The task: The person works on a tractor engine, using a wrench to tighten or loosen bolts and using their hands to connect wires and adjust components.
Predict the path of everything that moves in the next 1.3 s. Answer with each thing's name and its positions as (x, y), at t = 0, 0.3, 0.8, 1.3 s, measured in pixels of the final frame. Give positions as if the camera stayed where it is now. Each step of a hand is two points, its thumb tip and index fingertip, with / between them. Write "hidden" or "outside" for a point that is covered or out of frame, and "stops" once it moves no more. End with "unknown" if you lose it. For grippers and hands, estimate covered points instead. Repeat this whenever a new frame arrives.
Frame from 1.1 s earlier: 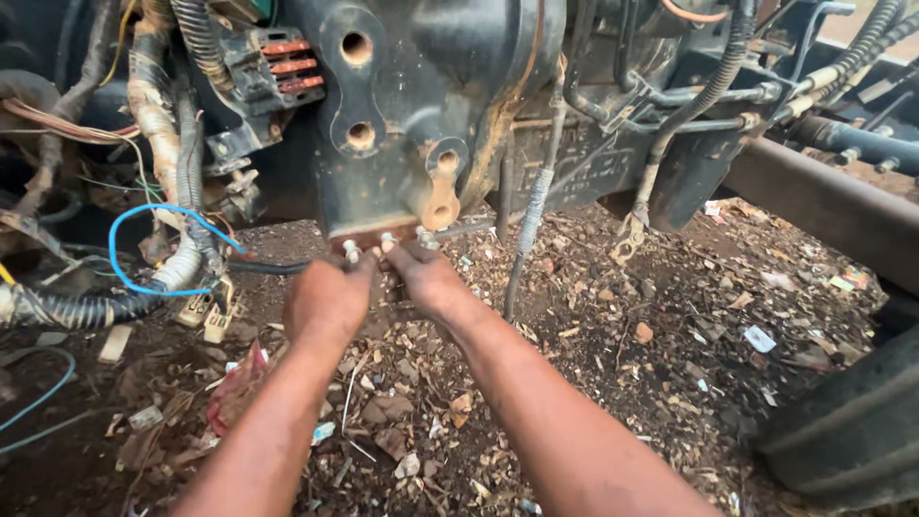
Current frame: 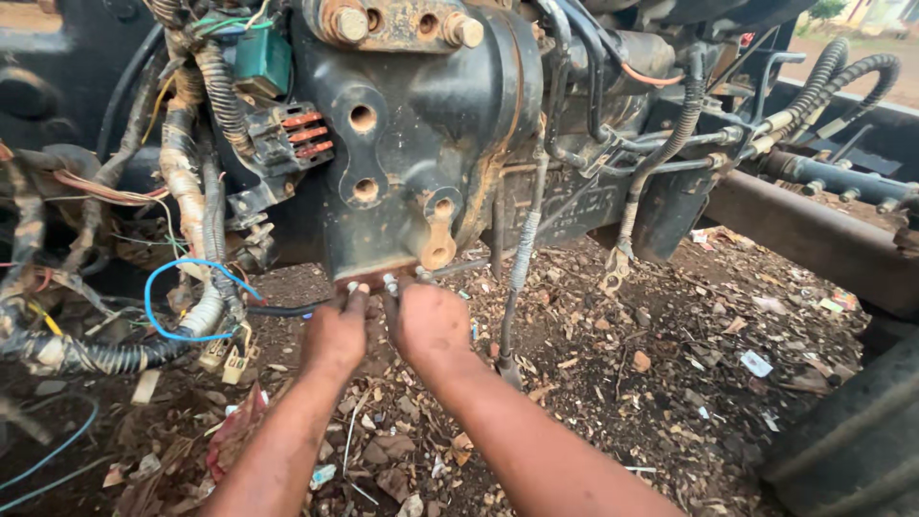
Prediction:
small silver bolt: (352, 289) (357, 296) (372, 286) (372, 286)
left hand: (361, 287)/(352, 302) (359, 274)/(353, 313) (356, 282)/(380, 295) (373, 281)/(398, 293)
right hand: (387, 295)/(402, 295) (402, 275)/(413, 294) (428, 275)/(433, 293) (434, 273)/(437, 284)

